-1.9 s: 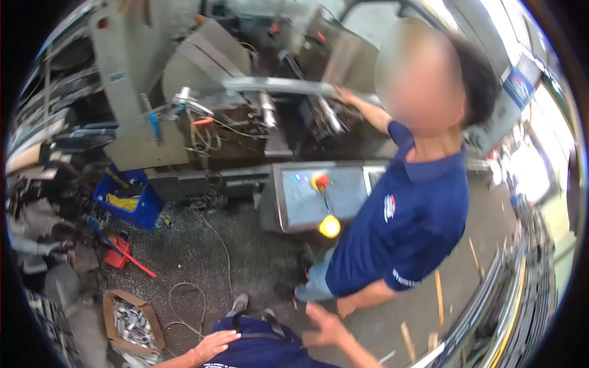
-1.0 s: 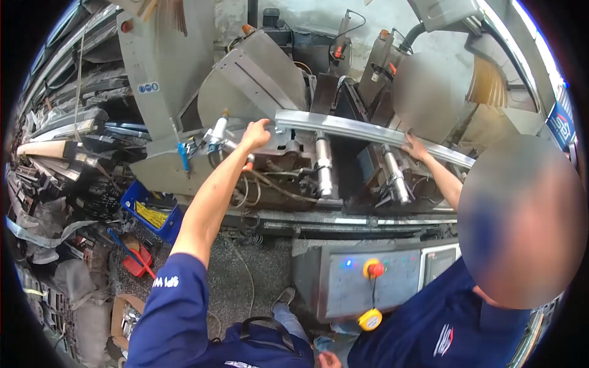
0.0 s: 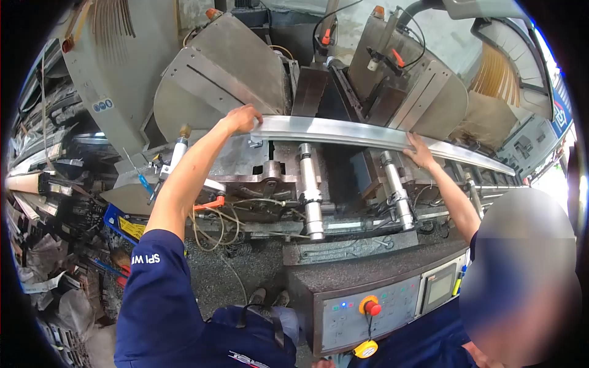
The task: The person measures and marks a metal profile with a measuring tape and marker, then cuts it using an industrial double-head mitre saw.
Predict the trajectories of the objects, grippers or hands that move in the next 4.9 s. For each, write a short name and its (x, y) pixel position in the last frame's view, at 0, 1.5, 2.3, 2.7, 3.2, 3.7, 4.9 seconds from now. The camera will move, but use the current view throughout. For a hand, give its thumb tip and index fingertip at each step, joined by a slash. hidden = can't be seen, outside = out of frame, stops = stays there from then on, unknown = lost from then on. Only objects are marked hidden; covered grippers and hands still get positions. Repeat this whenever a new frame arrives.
yellow tape measure: (365, 349) (373, 344) (364, 325) (376, 333) (377, 346) (369, 352) (330, 330)
left hand: (247, 124)/(261, 123) (246, 305)/(252, 296) (267, 317)/(275, 308) (264, 311)/(273, 301) (104, 210)/(99, 176) (79, 273)/(72, 236) (290, 312)/(297, 303)
right hand: (402, 260)/(415, 254) (375, 345)/(381, 349) (380, 332)/(386, 319) (393, 335)/(394, 321) (382, 344)/(392, 336) (382, 348)/(377, 347) (364, 330)/(358, 312)

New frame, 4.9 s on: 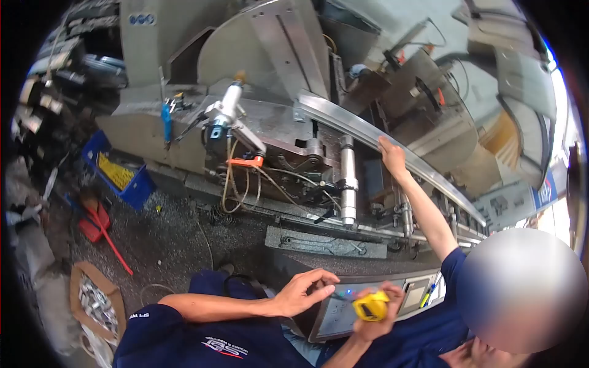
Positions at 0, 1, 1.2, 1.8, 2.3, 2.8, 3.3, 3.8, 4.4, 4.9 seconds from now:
yellow tape measure: (371, 306) (346, 277) (353, 285) (389, 296) (362, 281) (361, 291) (369, 310) (326, 333) (344, 321) (346, 292)
blue marker pen: (433, 288) (433, 288) (433, 288) (433, 288) (433, 288) (433, 288) (433, 288) (433, 288) (435, 292) (434, 316)
left hand: (332, 289)/(336, 280) (289, 182)/(287, 180) (299, 131)/(295, 125) (301, 118)/(282, 90) (357, 262)/(360, 255) (364, 262)/(370, 271) (363, 290)/(370, 292) (310, 324)/(319, 319) (334, 311)/(339, 306) (349, 286)/(345, 276)
right hand: (401, 306)/(396, 291) (342, 271)/(342, 265) (351, 278)/(351, 273) (384, 289)/(386, 285) (363, 277)/(367, 268) (398, 297)/(406, 295) (426, 311)/(430, 310) (429, 300)/(432, 297) (427, 300)/(429, 298) (431, 307)/(434, 308)

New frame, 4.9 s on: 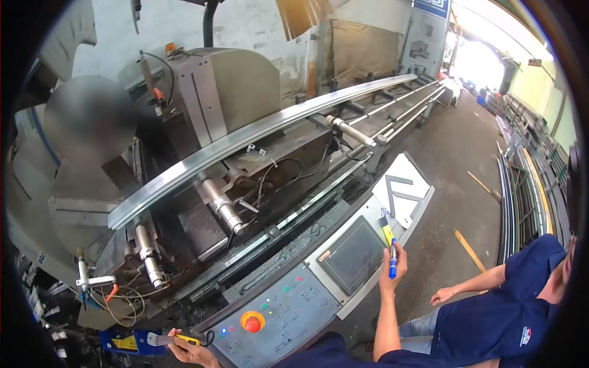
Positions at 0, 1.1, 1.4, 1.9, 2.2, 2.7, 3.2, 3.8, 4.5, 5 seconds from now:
blue marker pen: (393, 264) (416, 213) (406, 216) (416, 210) (413, 212) (409, 219) (408, 222) (403, 223) hidden hidden
left hand: (172, 338)/(174, 329) (176, 332)/(176, 323) (176, 333)/(176, 324) (176, 331)/(176, 323) (179, 332)/(178, 322) (181, 330)/(179, 323) stops
right hand: (388, 249)/(395, 243) (413, 213)/(407, 212) (407, 213)/(403, 210) (410, 214)/(411, 210) (408, 217)/(408, 214) (411, 217)/(406, 217) (415, 216)/(406, 210) (409, 214)/(402, 210) (412, 216)/(412, 211) (425, 222)/(421, 217)

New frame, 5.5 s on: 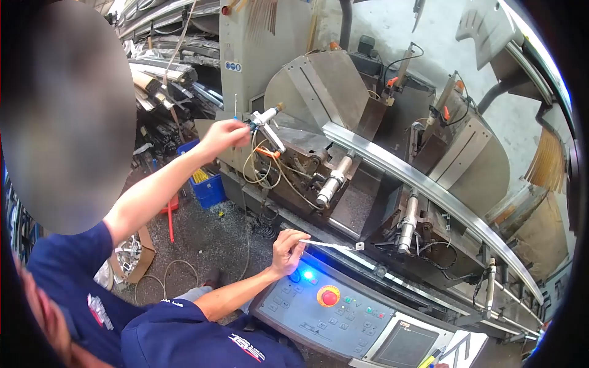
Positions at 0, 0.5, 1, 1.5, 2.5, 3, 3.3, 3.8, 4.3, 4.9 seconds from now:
yellow tape measure: (295, 246) (289, 244) (348, 261) (406, 267) (423, 164) (415, 162) (414, 164) (412, 167) (411, 167) (388, 156)
blue marker pen: hidden outside (436, 325) (412, 282) (418, 166) (411, 163) (410, 164) (409, 167) (408, 167) (446, 199)
left hand: (303, 240)/(306, 236) (298, 237)/(301, 234) (351, 235)/(362, 239) (403, 240)/(415, 243) (367, 134)/(370, 138) (365, 136)/(367, 141) (370, 140)/(369, 137) (370, 146)/(366, 145) (376, 154)/(370, 143) (374, 155)/(369, 146)
right hand: outside (454, 366)/(454, 361) (422, 307)/(434, 296) (393, 271)/(406, 256) (417, 175)/(419, 160) (410, 171)/(411, 158) (409, 173)/(410, 160) (408, 175)/(409, 162) (405, 174)/(408, 161) (444, 198)/(444, 194)

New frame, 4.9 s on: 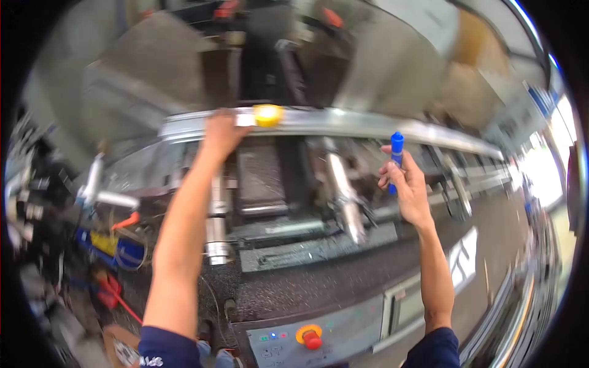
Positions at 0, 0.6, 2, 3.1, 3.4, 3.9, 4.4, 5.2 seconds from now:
blue marker pen: (396, 161) (463, 286) (469, 197) (187, 94) (185, 96) (183, 97) (185, 97) (176, 108)
right hand: (393, 164)/(387, 153) (461, 286)/(460, 282) (470, 194)/(469, 188) (177, 105)/(181, 105) (176, 108)/(181, 107) (174, 108)/(180, 109) (174, 108)/(182, 108) (169, 109)/(169, 103)

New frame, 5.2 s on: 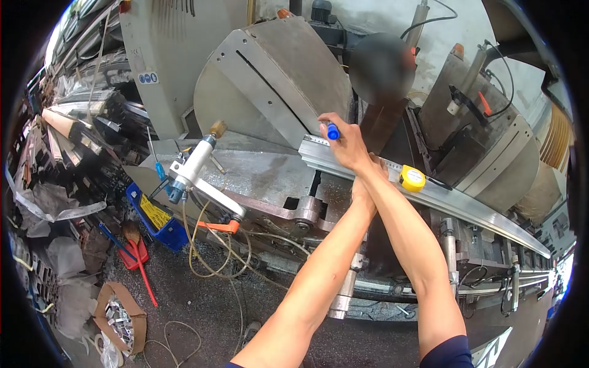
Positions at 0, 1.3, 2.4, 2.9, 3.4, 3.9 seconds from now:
yellow tape measure: (412, 178) (408, 170) (488, 339) outside outside outside
blue marker pen: (331, 132) (412, 172) (500, 343) outside outside hidden
left hand: (388, 183)/(378, 158) (387, 184)/(379, 151) (381, 181)/(361, 156) unknown
right hand: (324, 129)/(326, 122) (399, 176)/(409, 160) (492, 336)/(504, 326) unknown

